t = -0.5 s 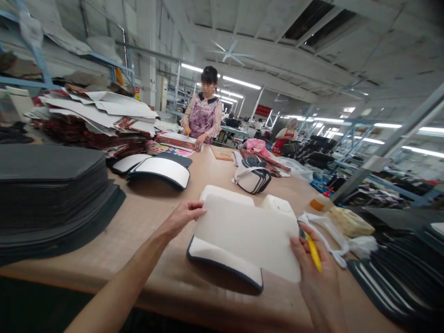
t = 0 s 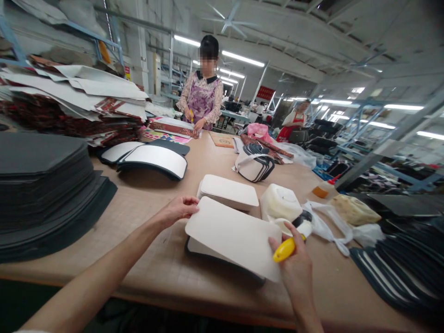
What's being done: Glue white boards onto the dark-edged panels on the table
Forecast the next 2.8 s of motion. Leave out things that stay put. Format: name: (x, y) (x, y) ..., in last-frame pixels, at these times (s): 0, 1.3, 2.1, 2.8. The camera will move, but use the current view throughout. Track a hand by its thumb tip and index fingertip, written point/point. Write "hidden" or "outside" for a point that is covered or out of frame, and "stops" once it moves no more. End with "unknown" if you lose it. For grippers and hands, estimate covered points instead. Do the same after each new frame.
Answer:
yellow-handled glue brush: (291, 243) (274, 246) (271, 243) (264, 242)
white board: (234, 238) (231, 246) (226, 239) (218, 236)
left hand: (202, 211)/(202, 208) (197, 226)/(206, 207) (198, 222)/(202, 207) (232, 251)/(250, 246)
right hand: (273, 235)/(285, 223) (260, 239)/(270, 229) (261, 237)/(267, 229) (258, 236)/(260, 226)

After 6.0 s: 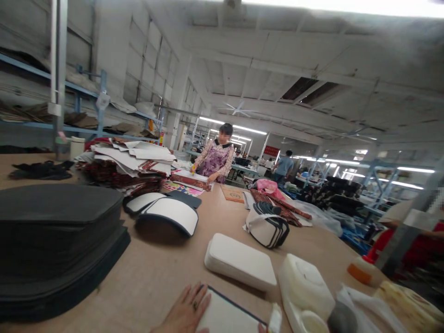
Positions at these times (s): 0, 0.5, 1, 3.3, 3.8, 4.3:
yellow-handled glue brush: hidden hidden (229, 260) hidden outside (350, 325)
white board: (228, 317) (216, 295) (216, 295) hidden hidden hidden
dark-edged white panel: (169, 214) (169, 214) (170, 211) (242, 331) stops
left hand: outside/(213, 302) (182, 236)/(188, 212) (187, 217)/(183, 215) outside outside unknown

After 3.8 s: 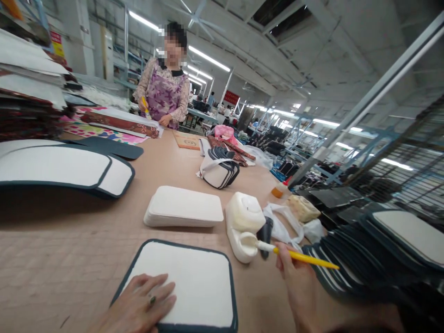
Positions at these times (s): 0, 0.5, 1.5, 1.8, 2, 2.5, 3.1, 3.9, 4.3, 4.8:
yellow-handled glue brush: (295, 255) (275, 244) (283, 281) (292, 273) (269, 250) (220, 199) (180, 176) (184, 189) (220, 199) (221, 187)
right hand: (281, 244)/(276, 251) (260, 240)/(260, 244) (268, 274)/(258, 270) (275, 267)/(275, 261) unknown

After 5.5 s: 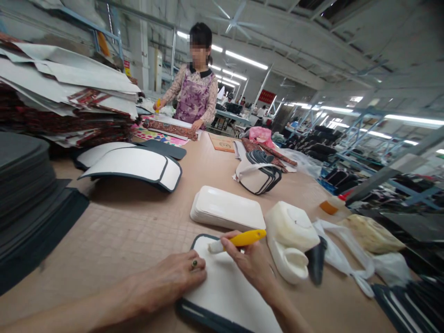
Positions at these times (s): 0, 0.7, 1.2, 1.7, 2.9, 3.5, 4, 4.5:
yellow-handled glue brush: (237, 240) (269, 293) (265, 229) (262, 216) (338, 288) (319, 329) (311, 326) (304, 323)
white board: (229, 206) (229, 206) (231, 208) (230, 207) (245, 268) (241, 289) (240, 291) (237, 288)
left hand: (195, 284)/(202, 291) (187, 286)/(199, 278) (206, 220)/(213, 207) (204, 210)/(204, 206) (198, 230)/(203, 202) (199, 260)/(204, 245) (193, 270)/(203, 252) (189, 269)/(203, 252)
right hand: (226, 241)/(225, 246) (248, 290)/(249, 299) (257, 232)/(250, 218) (254, 224)/(249, 213) (306, 280)/(312, 250) (293, 305)/(300, 288) unknown

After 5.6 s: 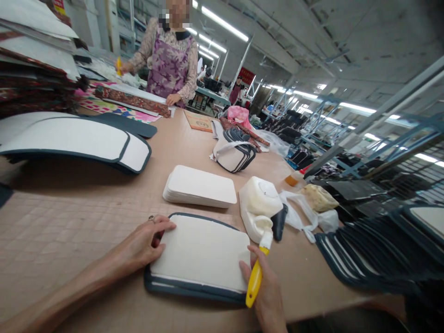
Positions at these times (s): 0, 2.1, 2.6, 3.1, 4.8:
yellow-handled glue brush: (257, 270) hidden hidden (267, 267) (262, 289)

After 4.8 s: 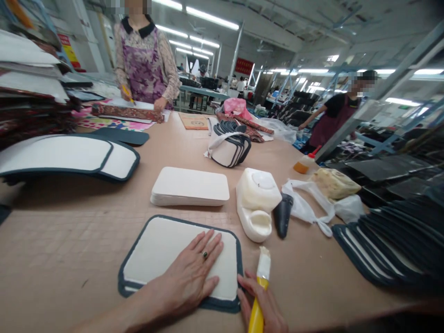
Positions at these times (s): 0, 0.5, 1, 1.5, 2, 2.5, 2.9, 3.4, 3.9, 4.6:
yellow-handled glue brush: (259, 298) (245, 279) (233, 264) (179, 309) (208, 271) (227, 252) (225, 263) (203, 256) (151, 239) (262, 277)
dark-edged white panel: (55, 154) (55, 154) (55, 154) (55, 154) (55, 154) (55, 154) (55, 154) (41, 165) (39, 163) (186, 272)
left hand: (215, 277)/(228, 247) (196, 274)/(197, 236) (197, 265)/(202, 234) (167, 300)/(180, 257) (170, 250)/(187, 236) (171, 255)/(170, 222) (160, 264)/(161, 236) (84, 184)/(72, 161) outside/(4, 128) (130, 278)/(157, 265)

